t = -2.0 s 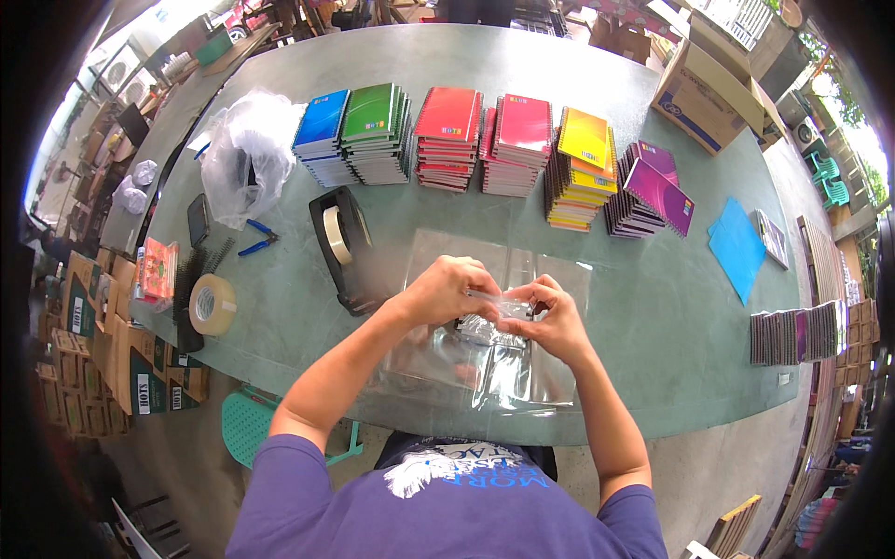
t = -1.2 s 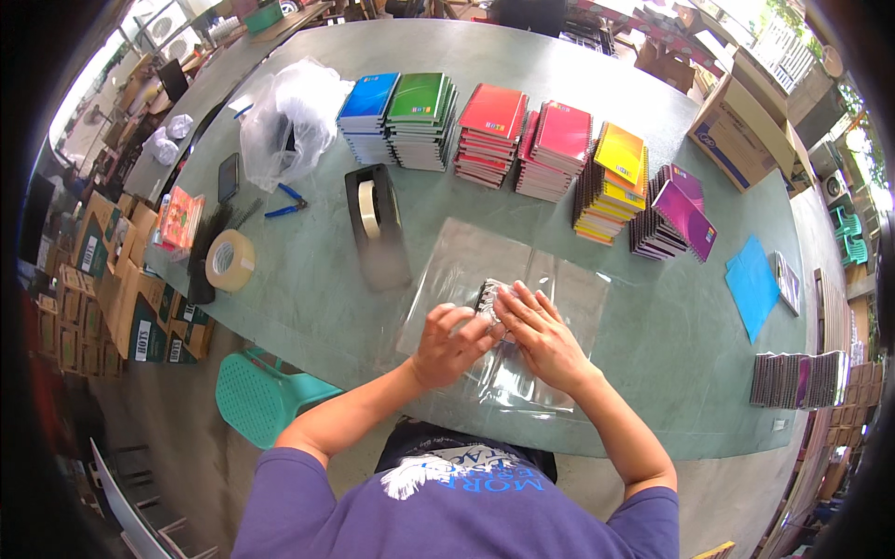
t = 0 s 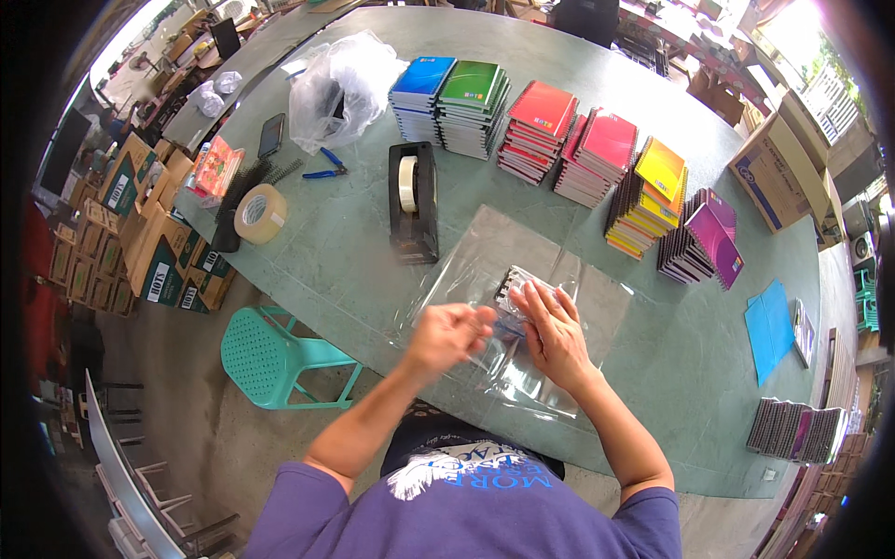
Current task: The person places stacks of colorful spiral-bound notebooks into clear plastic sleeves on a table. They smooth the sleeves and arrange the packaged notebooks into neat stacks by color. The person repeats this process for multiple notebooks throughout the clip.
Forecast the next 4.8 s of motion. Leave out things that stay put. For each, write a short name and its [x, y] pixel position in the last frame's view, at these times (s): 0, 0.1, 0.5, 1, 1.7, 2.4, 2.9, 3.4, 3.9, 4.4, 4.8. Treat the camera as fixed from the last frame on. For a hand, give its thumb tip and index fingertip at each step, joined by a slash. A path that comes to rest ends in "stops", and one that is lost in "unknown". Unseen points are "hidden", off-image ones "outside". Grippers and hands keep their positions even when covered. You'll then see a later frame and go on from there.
notebook bundle in clear plastic sleeve: [522, 302] [522, 300] [524, 298] [656, 413] [805, 412] [816, 460] [811, 431] [811, 428] [722, 411] [698, 408] [694, 412]
yellow spiral notebook: hidden hidden hidden [660, 414] [808, 416] [816, 459] [813, 432] [813, 428] hidden hidden hidden
left hand: [489, 308]/[487, 329] [518, 319]/[506, 336] [485, 328]/[471, 311] [589, 482]/[624, 480] [664, 452]/[677, 445] [510, 140]/[513, 128] [539, 200]/[537, 191] [703, 352]/[716, 345] [689, 398]/[694, 390] [699, 389]/[704, 384] [692, 397]/[697, 393]
right hand: [529, 325]/[522, 286] [527, 329]/[524, 286] [521, 297]/[541, 265] [639, 427]/[673, 420] [791, 425]/[814, 424] [785, 469]/[802, 465] [792, 454]/[813, 456] [782, 444]/[809, 432] [736, 434]/[741, 428] [694, 419]/[701, 410] [690, 421]/[698, 410]

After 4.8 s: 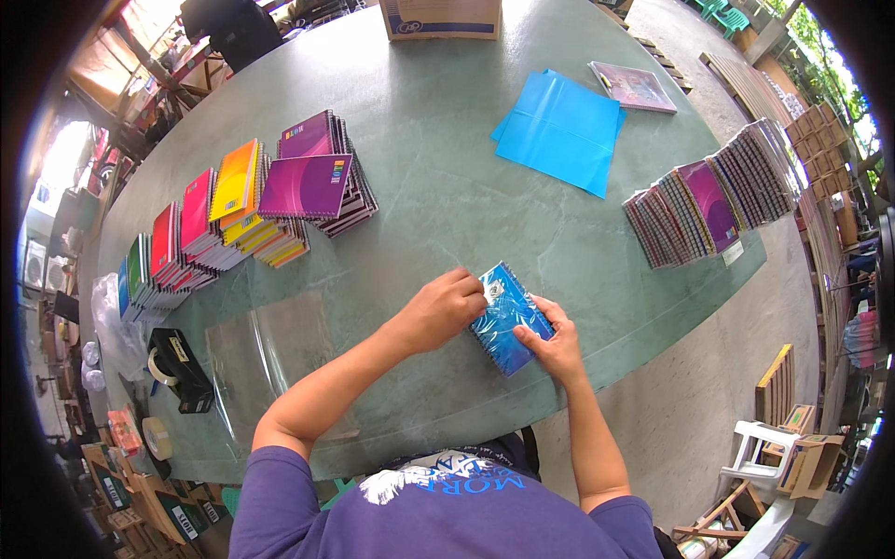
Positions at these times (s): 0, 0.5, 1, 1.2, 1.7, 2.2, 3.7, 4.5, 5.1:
notebook bundle in clear plastic sleeve: [509, 319] [508, 317] [503, 317] [501, 315] [480, 306] [465, 318] [453, 334] [451, 338] [453, 367]
yellow spiral notebook: hidden hidden hidden hidden hidden [486, 280] [456, 330] [456, 336] [457, 369]
left hand: [478, 314]/[482, 305] [482, 304]/[480, 299] [438, 238]/[432, 231] [423, 246]/[423, 253] [458, 256]/[447, 248] [471, 299]/[465, 293] [435, 376]/[425, 370] [399, 421]/[405, 415] [428, 397]/[434, 403]
right hand: [515, 330]/[529, 301] [516, 329]/[528, 299] [514, 332]/[528, 300] [514, 332]/[527, 298] [493, 335]/[493, 274] [479, 311]/[483, 292] [442, 391]/[447, 390] [493, 341]/[499, 332] [495, 394]/[475, 322]

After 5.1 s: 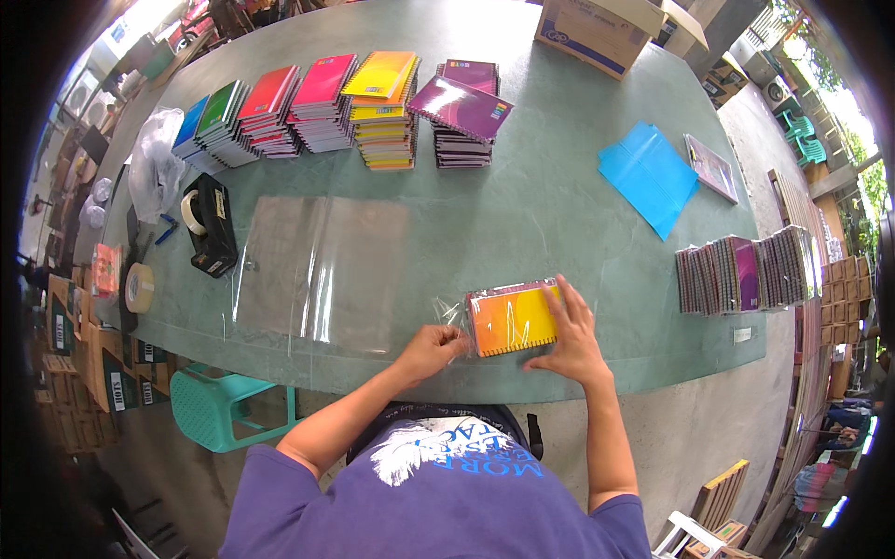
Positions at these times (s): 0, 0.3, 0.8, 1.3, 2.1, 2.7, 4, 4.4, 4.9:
notebook bundle in clear plastic sleeve: [512, 319] [506, 304] [509, 285] [539, 297] [539, 297] [539, 297] [539, 297] [545, 295] [551, 273]
yellow spiral notebook: [515, 321] [506, 307] [511, 287] [543, 298] [543, 298] [543, 298] [543, 298] [545, 297] [551, 274]
pile of clear plastic sleeves: [322, 273] [322, 273] [325, 269] [355, 289] stops
left hand: [469, 342]/[469, 351] [428, 337]/[430, 344] [394, 302]/[395, 299] [399, 300]/[396, 311] [297, 439]/[303, 429] [386, 359]/[394, 351] [172, 229]/[168, 214] [490, 288]/[494, 287] [498, 285]/[501, 287]
right hand: [529, 362]/[545, 287] [511, 337]/[532, 270] [509, 325]/[545, 261] [402, 316]/[396, 298] [486, 326]/[478, 311] [402, 364]/[398, 348] [590, 322]/[602, 310] [580, 298]/[593, 282] [576, 275]/[584, 266]

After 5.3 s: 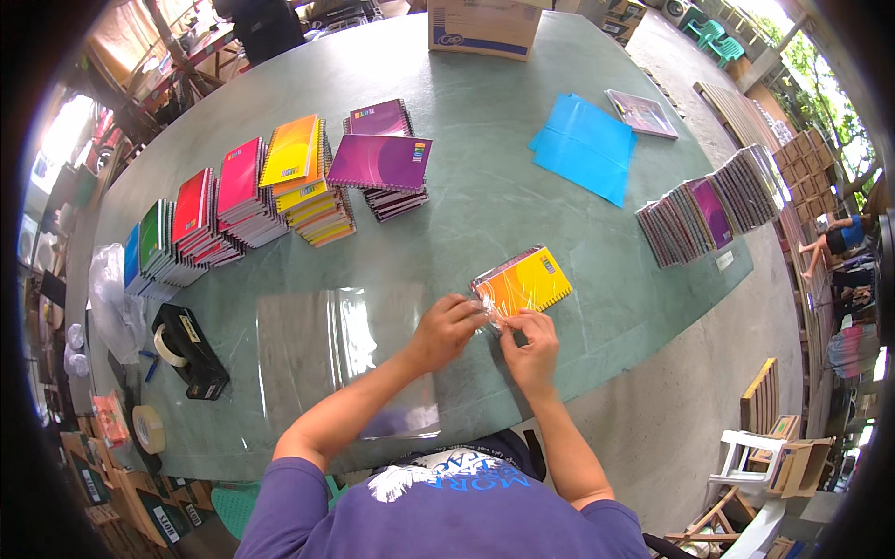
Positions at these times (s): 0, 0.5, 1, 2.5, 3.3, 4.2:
notebook bundle in clear plastic sleeve: [520, 286] [528, 290] [529, 313] [529, 285] [522, 288] [503, 284]
yellow spiral notebook: [524, 286] [534, 273] hidden [527, 282] [524, 288] [501, 286]
left hand: [475, 329]/[492, 316] [510, 327]/[527, 298] [504, 311]/[522, 298] [478, 313]/[491, 306] [493, 302]/[497, 305] [484, 319]/[483, 299]
right hand: [506, 328]/[510, 319] [542, 301]/[541, 295] [496, 362]/[549, 293] [541, 307]/[541, 277] [569, 273]/[569, 279] [565, 263]/[559, 270]

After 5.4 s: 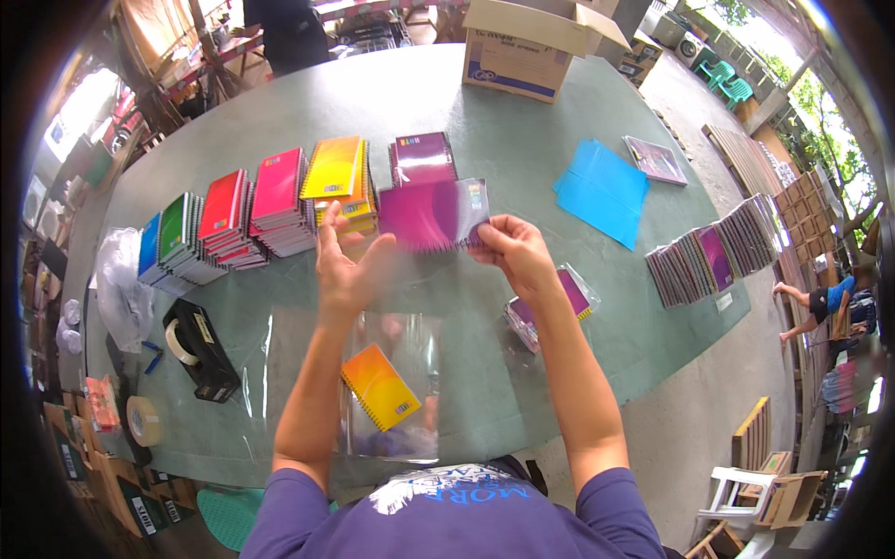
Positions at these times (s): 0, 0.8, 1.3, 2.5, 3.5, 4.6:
notebook bundle in clear plastic sleeve: [550, 309] [553, 307] [560, 311] [555, 328] [544, 332] [547, 367]
purple spiral notebook: [434, 215] [493, 338] [511, 341] [560, 326] [551, 329] hidden
left hand: [392, 242]/[366, 220] [475, 343]/[479, 338] [501, 358]/[504, 363] [515, 365]/[513, 369] [523, 386]/[548, 366] [524, 326]/[548, 299]
right hand: [480, 228]/[477, 229] [529, 362]/[530, 352] [528, 346]/[530, 337] [547, 368]/[551, 358] [543, 394]/[547, 385] [571, 374]/[584, 322]

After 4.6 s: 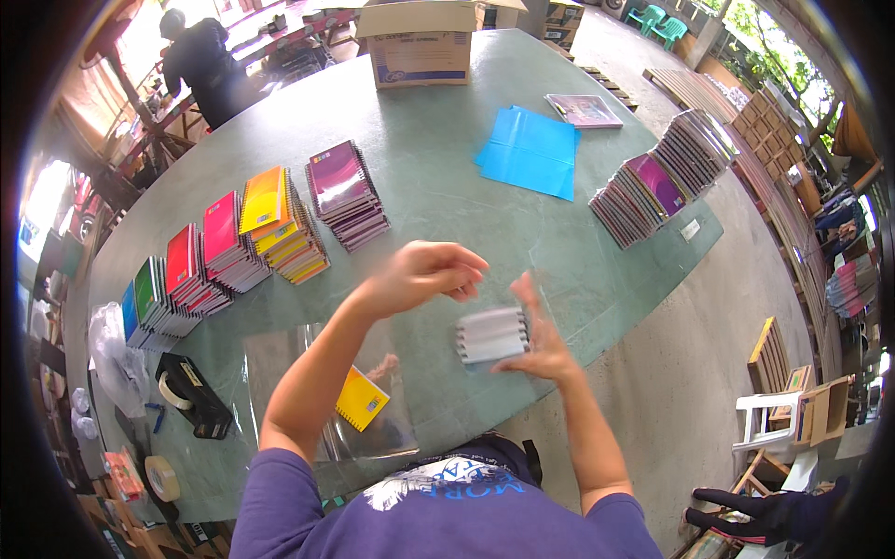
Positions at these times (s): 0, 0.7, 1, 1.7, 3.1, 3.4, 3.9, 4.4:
notebook bundle in clear plastic sleeve: [494, 335] [295, 385] [253, 414] [253, 417] [249, 417] [261, 411] stops
left hand: [452, 299]/[471, 267] [314, 416]/[273, 367] [265, 443]/[216, 388] [244, 418]/[243, 414] [255, 426]/[239, 411] [254, 414]/[249, 400] [261, 445]/[249, 433] [214, 428]/[221, 433]
right hand: [515, 336]/[524, 282] [300, 425]/[301, 358] [275, 444]/[261, 372] [294, 429]/[258, 416] [261, 440]/[256, 418] [264, 412]/[254, 393] [275, 434]/[263, 424] [274, 421]/[260, 418]

